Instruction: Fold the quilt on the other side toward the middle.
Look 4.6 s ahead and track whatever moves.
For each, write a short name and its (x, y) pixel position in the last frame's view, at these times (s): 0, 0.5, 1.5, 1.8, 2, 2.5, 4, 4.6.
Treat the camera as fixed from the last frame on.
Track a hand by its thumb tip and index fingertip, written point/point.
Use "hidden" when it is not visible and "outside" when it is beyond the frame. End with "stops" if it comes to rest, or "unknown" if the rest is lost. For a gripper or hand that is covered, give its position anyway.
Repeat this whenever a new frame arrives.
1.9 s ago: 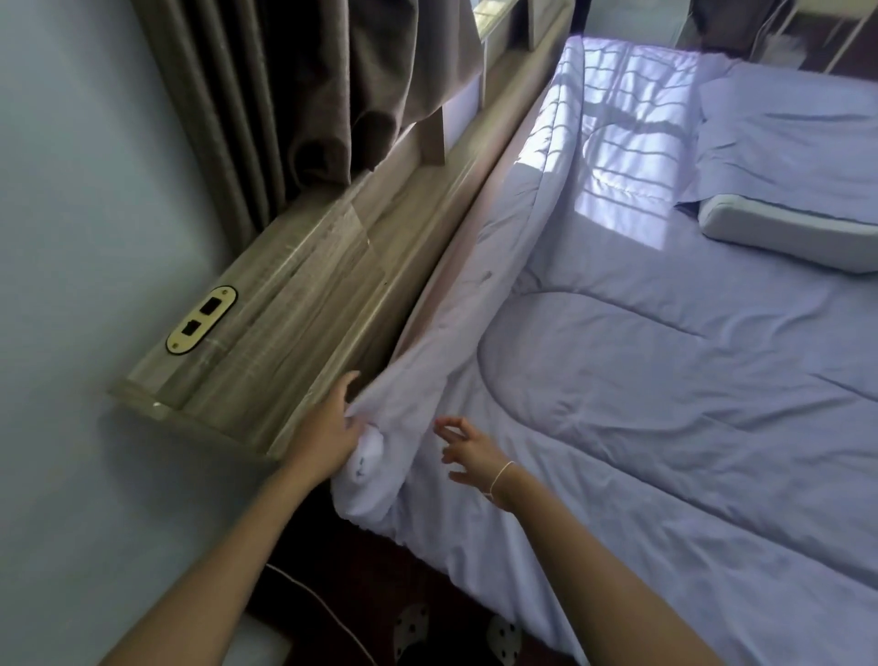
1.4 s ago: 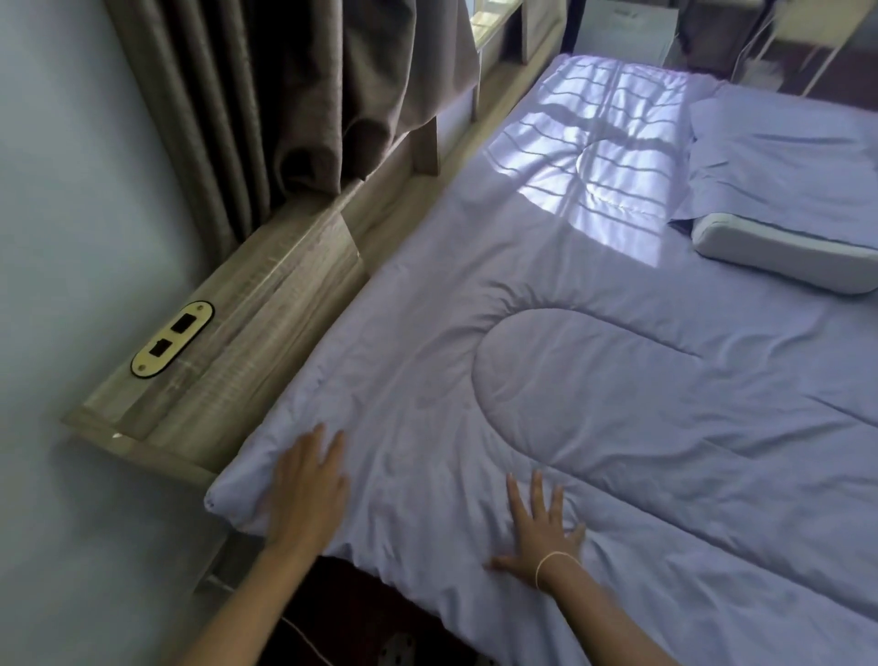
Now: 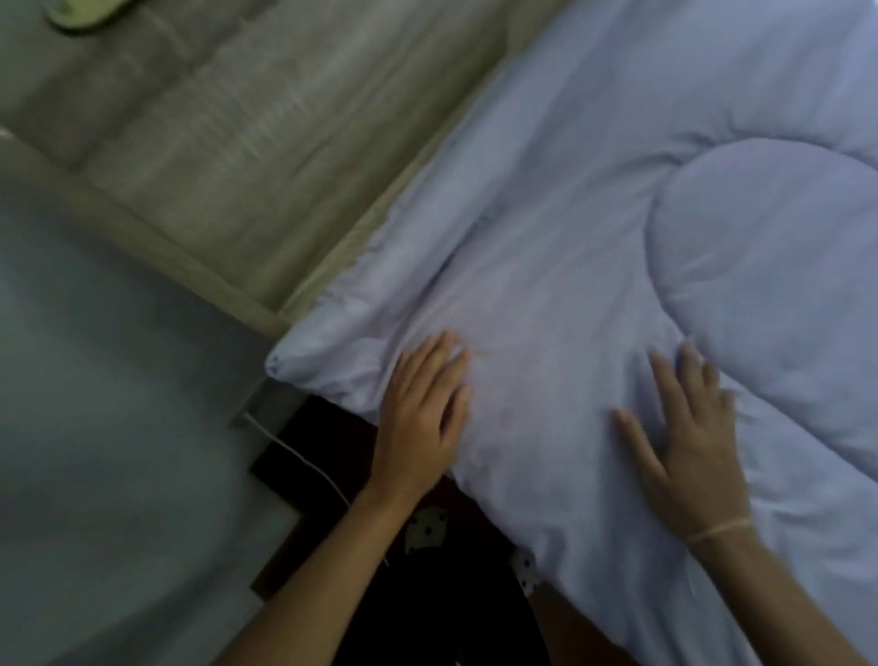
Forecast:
lavender quilt: (672, 275) (600, 250) (581, 317) (553, 330) (561, 345) (650, 305) (872, 289) (838, 183)
left hand: (459, 382)/(461, 351) (295, 360)/(283, 341) (298, 377)/(309, 389) (316, 381)/(296, 378) (309, 377)/(306, 384) (344, 408)/(338, 385) (546, 263)/(519, 216) (469, 217)/(466, 185)
right hand: (619, 404)/(646, 356) (472, 297)/(482, 247) (417, 495)/(421, 384) (451, 455)/(428, 420) (445, 467)/(418, 442) (468, 396)/(463, 346) (731, 423)/(730, 354) (556, 325)/(525, 292)

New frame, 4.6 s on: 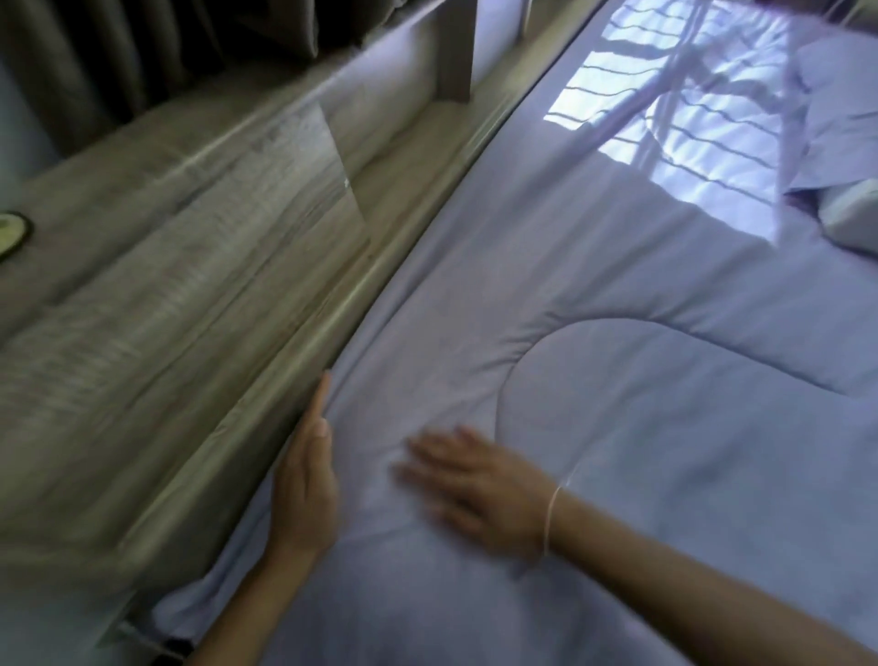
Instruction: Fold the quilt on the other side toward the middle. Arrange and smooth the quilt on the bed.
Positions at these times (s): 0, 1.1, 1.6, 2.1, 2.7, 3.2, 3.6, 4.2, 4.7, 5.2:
lavender quilt: (631, 357) (629, 466) (691, 499) (813, 398) (813, 398) (813, 398) (813, 398) (813, 398) (813, 398) outside
left hand: (323, 417)/(328, 375) (395, 381)/(390, 342) (370, 492)/(343, 425) (465, 488)/(429, 388) (831, 489)/(782, 374) outside outside outside outside outside
right hand: (431, 503)/(402, 466) (459, 639)/(456, 565) outside outside/(722, 600) outside unknown

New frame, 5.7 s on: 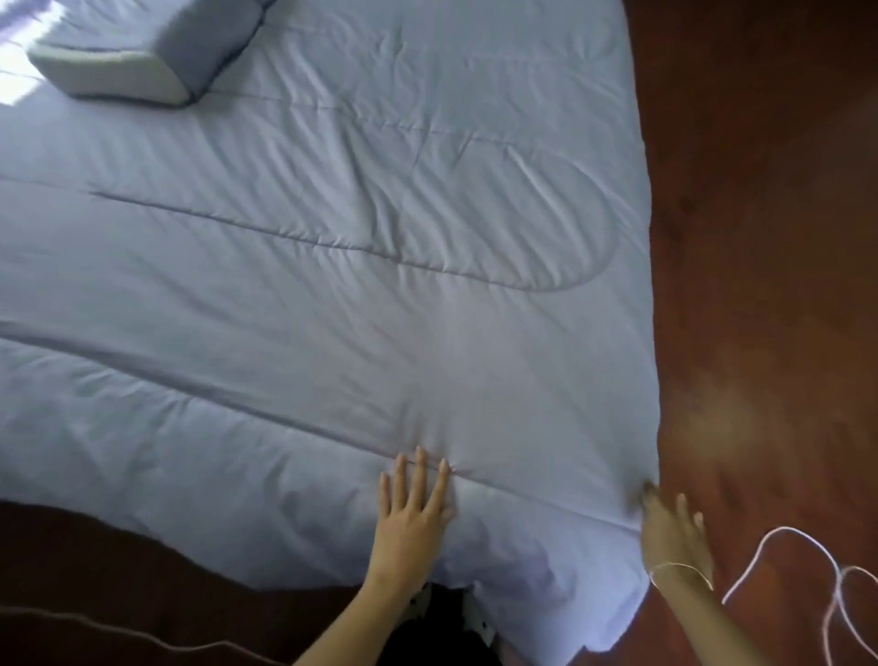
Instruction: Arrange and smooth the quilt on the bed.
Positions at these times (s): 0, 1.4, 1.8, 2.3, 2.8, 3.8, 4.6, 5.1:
lavender quilt: (343, 275) (340, 282) (286, 285) (278, 287) (331, 239) (368, 320) (329, 216) (329, 216)
left hand: (447, 519)/(434, 480) (287, 397)/(264, 376) (233, 431)/(205, 409) (126, 403)/(94, 394) (275, 296)/(258, 277) (415, 527)/(414, 452) (521, 420)/(512, 369) (688, 319)/(659, 275)
right hand: (659, 518)/(648, 488) (393, 362)/(403, 324) (481, 308)/(513, 289) (381, 315)/(399, 289) (374, 249)/(390, 223) (553, 577)/(574, 491) (629, 441)/(653, 392) (825, 309)/(836, 255)

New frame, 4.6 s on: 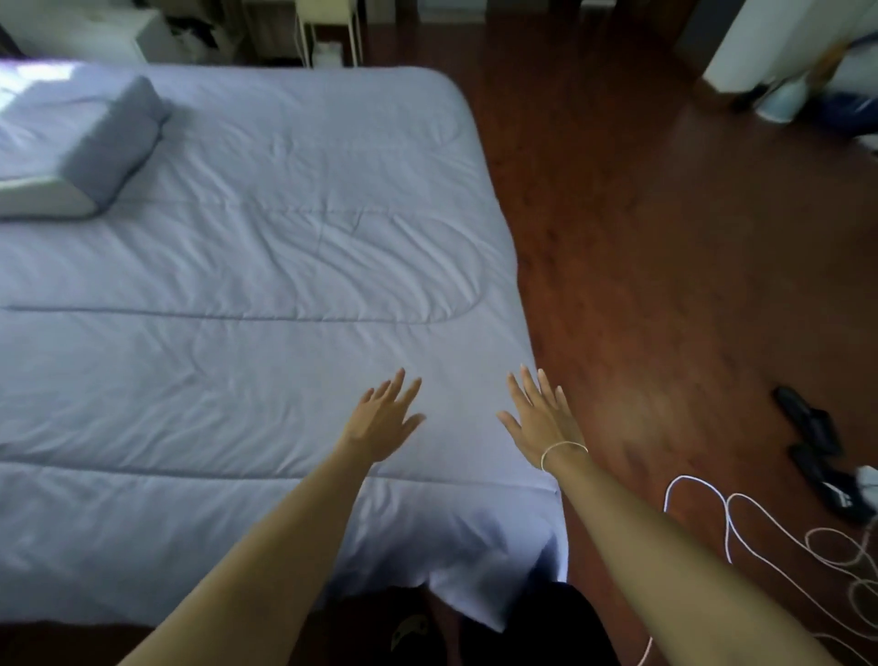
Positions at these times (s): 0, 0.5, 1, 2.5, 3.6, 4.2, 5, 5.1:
lavender quilt: (261, 302) (261, 302) (261, 302) (261, 302) (341, 181) (355, 184) (368, 189) (365, 195)
left hand: (426, 411)/(416, 378) (526, 319)/(504, 293) (551, 216)/(526, 196) (446, 87)/(427, 92) (432, 91)/(430, 100) (439, 90)/(427, 105) (430, 104)/(417, 110) (421, 99)/(409, 104)
right hand: (503, 409)/(513, 372) (598, 296)/(599, 263) (618, 204)/(612, 186) (481, 48)/(472, 45) (421, 75)/(419, 79) (424, 73)/(423, 73) (418, 64)/(409, 64) (408, 64)/(395, 65)

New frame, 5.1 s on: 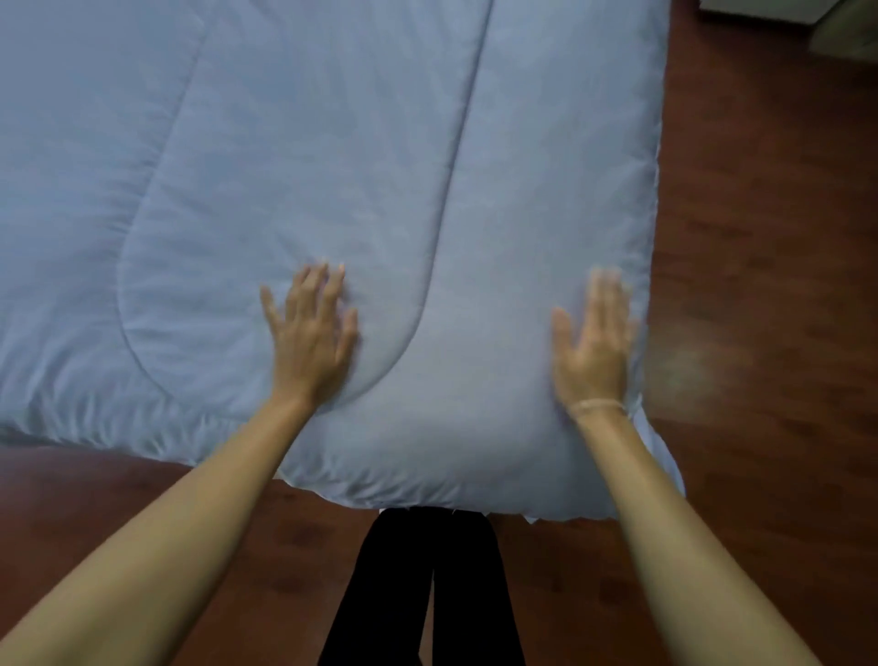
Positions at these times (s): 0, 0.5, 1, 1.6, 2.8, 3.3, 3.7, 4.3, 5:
lavender quilt: (343, 220) (308, 248) (297, 238) (309, 214) (221, 59) stops
left hand: (351, 311)/(338, 269) (327, 280)/(330, 247) (102, 270)/(80, 229) (212, 367)/(158, 347) (375, 261)/(350, 225) outside outside outside outside
right hand: (560, 305)/(597, 273) (397, 421)/(381, 373) (275, 482)/(252, 447) (577, 297)/(613, 272) (602, 270)/(630, 247) outside outside outside outside

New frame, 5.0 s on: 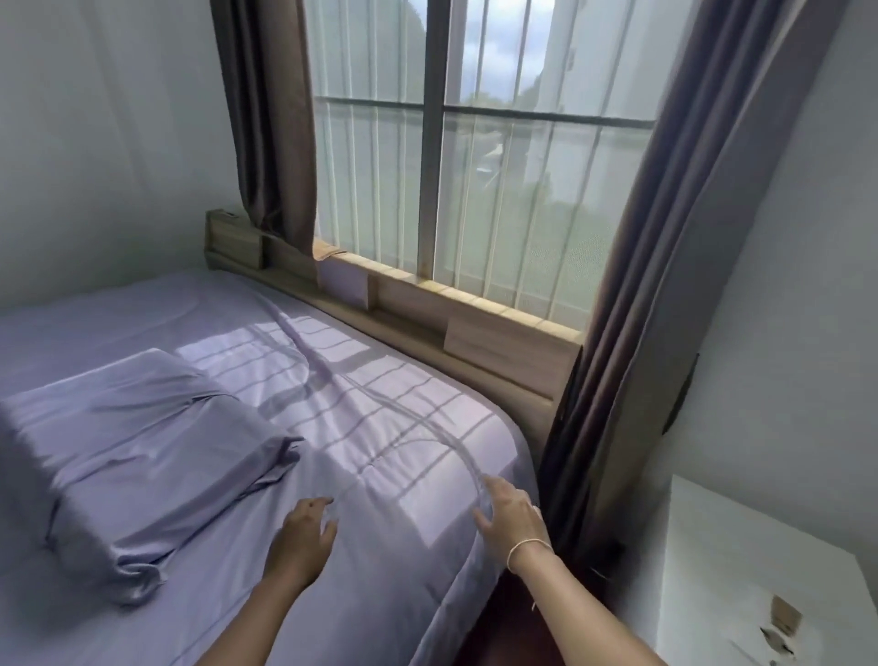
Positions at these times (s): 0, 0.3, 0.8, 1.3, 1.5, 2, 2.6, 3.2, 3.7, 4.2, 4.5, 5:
lavender quilt: (302, 481) (302, 481) (302, 481) (291, 472) (281, 463) (291, 465) (339, 461) (353, 453) (359, 460) (370, 462) (362, 455) (360, 465)
left hand: (334, 516)/(330, 501) (380, 456)/(374, 450) (429, 432)/(403, 458) (417, 452)/(404, 454) (419, 448)/(417, 469) (444, 454)/(441, 460) (479, 409)/(452, 403) (484, 410)/(479, 412) (492, 419)/(486, 414) (495, 423)/(494, 420) (502, 418)/(501, 417) (474, 408)/(465, 399)
right hand: (472, 504)/(482, 471) (483, 451)/(489, 427) (480, 428)/(478, 415) (471, 438)/(462, 427) (485, 430)/(469, 416) (495, 431)/(486, 428) (505, 468)/(519, 452) (528, 476)/(522, 473) (516, 471)/(522, 478) (522, 463)/(519, 466) (521, 475)/(521, 473) (508, 487)/(504, 490)

